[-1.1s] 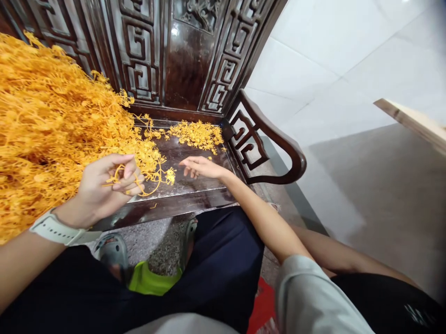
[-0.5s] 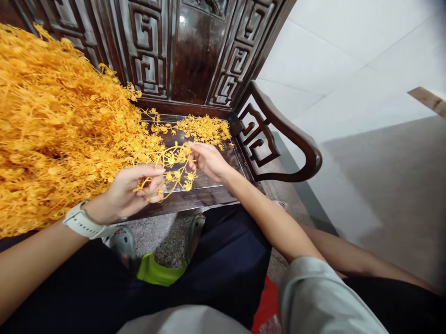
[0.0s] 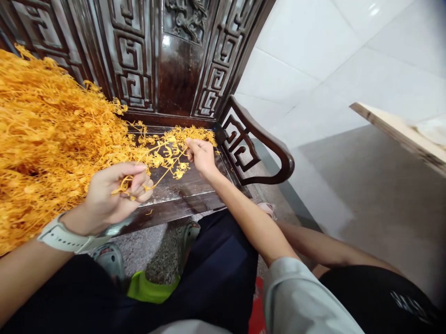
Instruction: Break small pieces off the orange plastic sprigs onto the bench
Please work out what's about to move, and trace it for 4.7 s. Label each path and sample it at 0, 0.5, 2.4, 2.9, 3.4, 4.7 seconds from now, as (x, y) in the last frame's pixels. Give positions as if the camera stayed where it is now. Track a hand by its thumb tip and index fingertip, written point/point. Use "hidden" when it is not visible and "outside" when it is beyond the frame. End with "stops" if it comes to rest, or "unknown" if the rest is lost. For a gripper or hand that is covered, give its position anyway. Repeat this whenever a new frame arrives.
orange plastic sprig: (157, 165) (146, 191) (169, 166) (120, 173) (130, 183) (147, 207)
small orange plastic piece: hidden hidden (191, 150) (249, 146) hidden hidden
left hand: (145, 168)/(126, 186) (142, 186)/(123, 207) unknown
right hand: (183, 138)/(185, 153) (209, 152)/(209, 158) (188, 141)/(195, 150) (245, 134)/(244, 146) (190, 149)/(190, 148) (197, 157)/(206, 164)

